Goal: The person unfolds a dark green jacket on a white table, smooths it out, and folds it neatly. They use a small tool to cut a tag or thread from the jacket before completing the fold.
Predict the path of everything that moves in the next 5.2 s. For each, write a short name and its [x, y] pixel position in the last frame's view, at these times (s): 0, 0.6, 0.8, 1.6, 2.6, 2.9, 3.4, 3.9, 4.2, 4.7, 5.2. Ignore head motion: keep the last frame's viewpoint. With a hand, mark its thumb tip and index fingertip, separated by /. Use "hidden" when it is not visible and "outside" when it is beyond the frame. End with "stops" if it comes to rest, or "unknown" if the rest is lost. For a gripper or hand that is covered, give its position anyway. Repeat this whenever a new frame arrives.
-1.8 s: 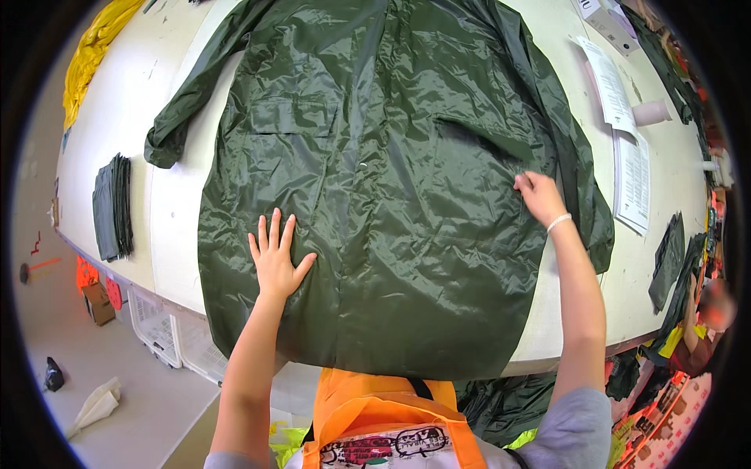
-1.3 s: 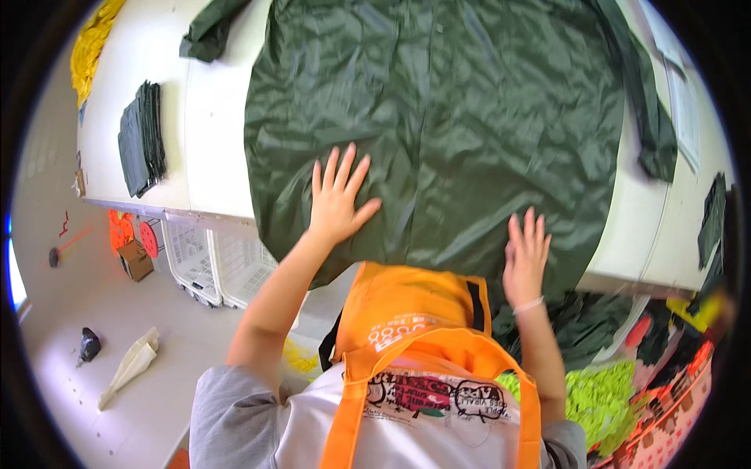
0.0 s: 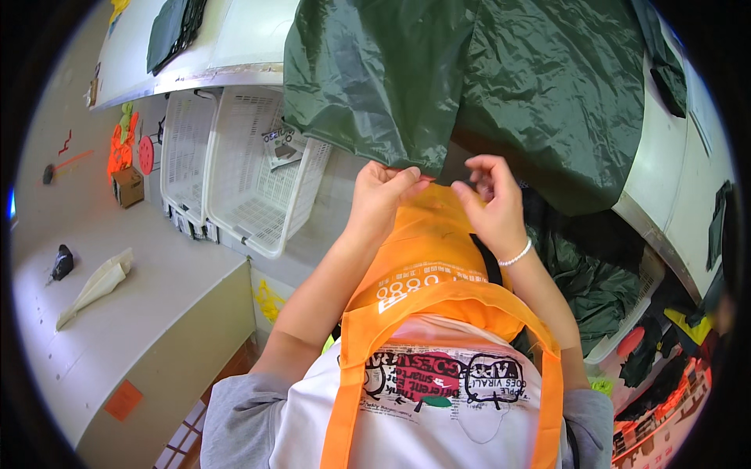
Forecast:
dark green jacket: [469, 59] [476, 51] [483, 43] [489, 26] [488, 44] [485, 52] [499, 20] [518, 3] [498, 4] outside [537, 65]
small thread snips: [483, 182] [480, 179] [480, 175] [503, 124] [553, 126] [508, 194] [647, 186] [695, 187] [690, 152] [700, 150] [700, 150]
left hand: [415, 169]/[419, 162] [423, 158]/[420, 144] [426, 154]/[428, 143] [399, 96]/[406, 96] [479, 137]/[469, 152] [489, 117]/[486, 141] [453, 137]/[459, 136] [528, 70]/[532, 33] [474, 108]/[477, 73] [610, 21]/outside unknown
right hand: [461, 187]/[473, 168] [465, 179]/[479, 162] [465, 171]/[476, 157] [460, 111]/[464, 104] [529, 121]/[535, 118] [494, 185]/[503, 170] [499, 167]/[497, 169] [685, 186]/[689, 186] [685, 154]/[689, 159] [603, 64]/[590, 53] [646, 193]/[647, 188]

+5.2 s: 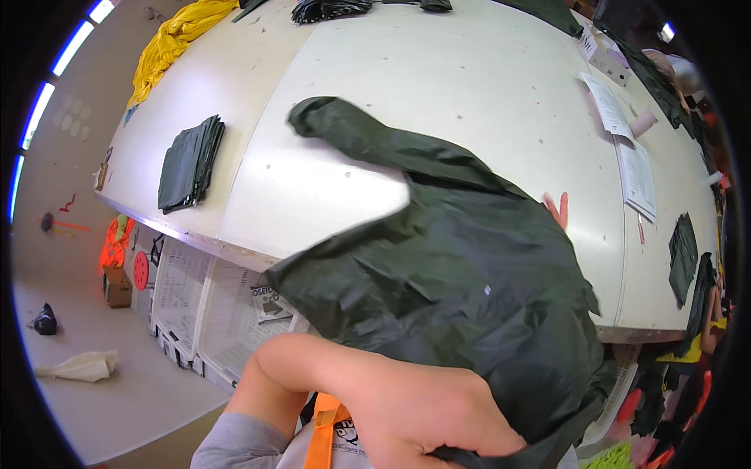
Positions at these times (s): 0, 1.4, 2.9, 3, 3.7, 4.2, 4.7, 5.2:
dark green jacket: [469, 276] [339, 171] [338, 164] [336, 164] [343, 187] [394, 178] [398, 206] [376, 174]
left hand: outside [274, 244]/[238, 225] [266, 145]/[252, 125] [265, 139]/[248, 119] [215, 283]/[222, 286] [216, 283]/[229, 283] [208, 286]/[213, 295] [175, 159]/[195, 160]
right hand: [582, 311]/[585, 303] [398, 177]/[397, 146] [399, 191]/[406, 162] [403, 183]/[410, 154] [389, 225]/[398, 195] [533, 274]/[552, 267] [575, 332]/[600, 331] [636, 226]/[647, 224]

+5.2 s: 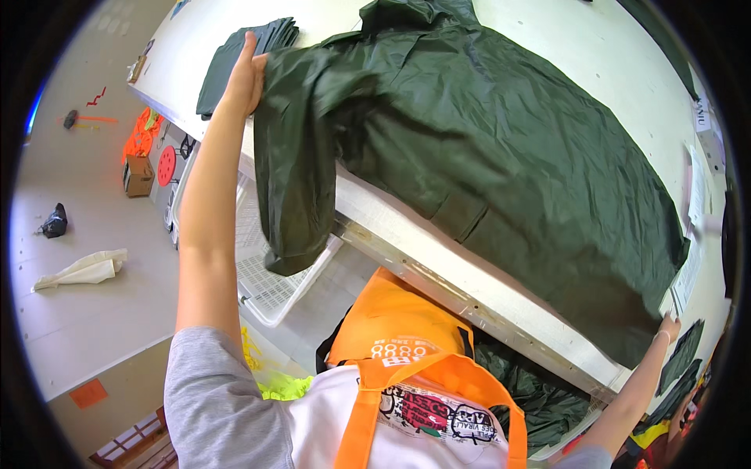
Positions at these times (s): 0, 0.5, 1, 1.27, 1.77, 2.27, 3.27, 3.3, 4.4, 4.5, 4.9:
dark green jacket: [481, 158] [460, 144] [467, 133] [463, 134] [472, 144] [468, 155] [455, 147] [451, 147] [505, 151] [517, 155] [538, 182]
left hand: [217, 67]/[245, 69] [277, 121]/[272, 108] [279, 116]/[273, 101] [272, 128]/[267, 125] [276, 124]/[272, 122] [267, 127]/[263, 128] [270, 131]/[268, 129] [271, 132]/[268, 130] [278, 135]/[291, 109] [337, 142]/[355, 111] [436, 153]/[445, 120]
right hand: [659, 302]/[667, 305] [589, 225]/[596, 216] [543, 227]/[556, 205] [517, 223]/[530, 209] [468, 205]/[469, 215] [498, 236]/[499, 243] [476, 219]/[496, 195] [476, 218]/[495, 196] [608, 233]/[621, 234] [598, 265]/[607, 271] [594, 279]/[592, 281]

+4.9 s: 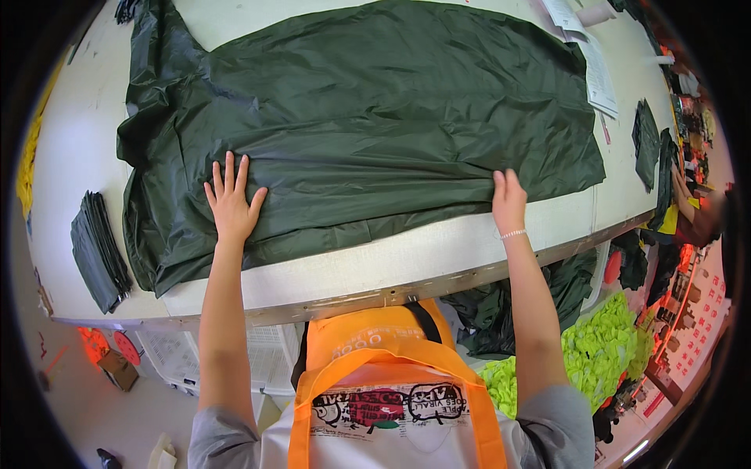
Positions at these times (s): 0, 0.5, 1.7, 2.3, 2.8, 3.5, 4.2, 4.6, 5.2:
dark green jacket: [364, 135] [324, 128] [383, 175] [423, 191] [439, 195] [349, 221] [220, 237] [177, 260] [191, 256]
left hand: [260, 191]/[242, 160] [224, 195]/[198, 168] [189, 270]/[174, 267] [184, 288]/[172, 283] [183, 293]/[170, 289] [195, 289]/[178, 289] [224, 297]/[202, 277] [196, 307]/[166, 276] [125, 231]/[116, 218]
right hand: [505, 172]/[504, 173] [444, 149]/[446, 115] [546, 196]/[538, 169] [596, 175]/[597, 174] [626, 190]/[615, 192] [541, 202]/[553, 175] [129, 129]/[125, 118] unknown

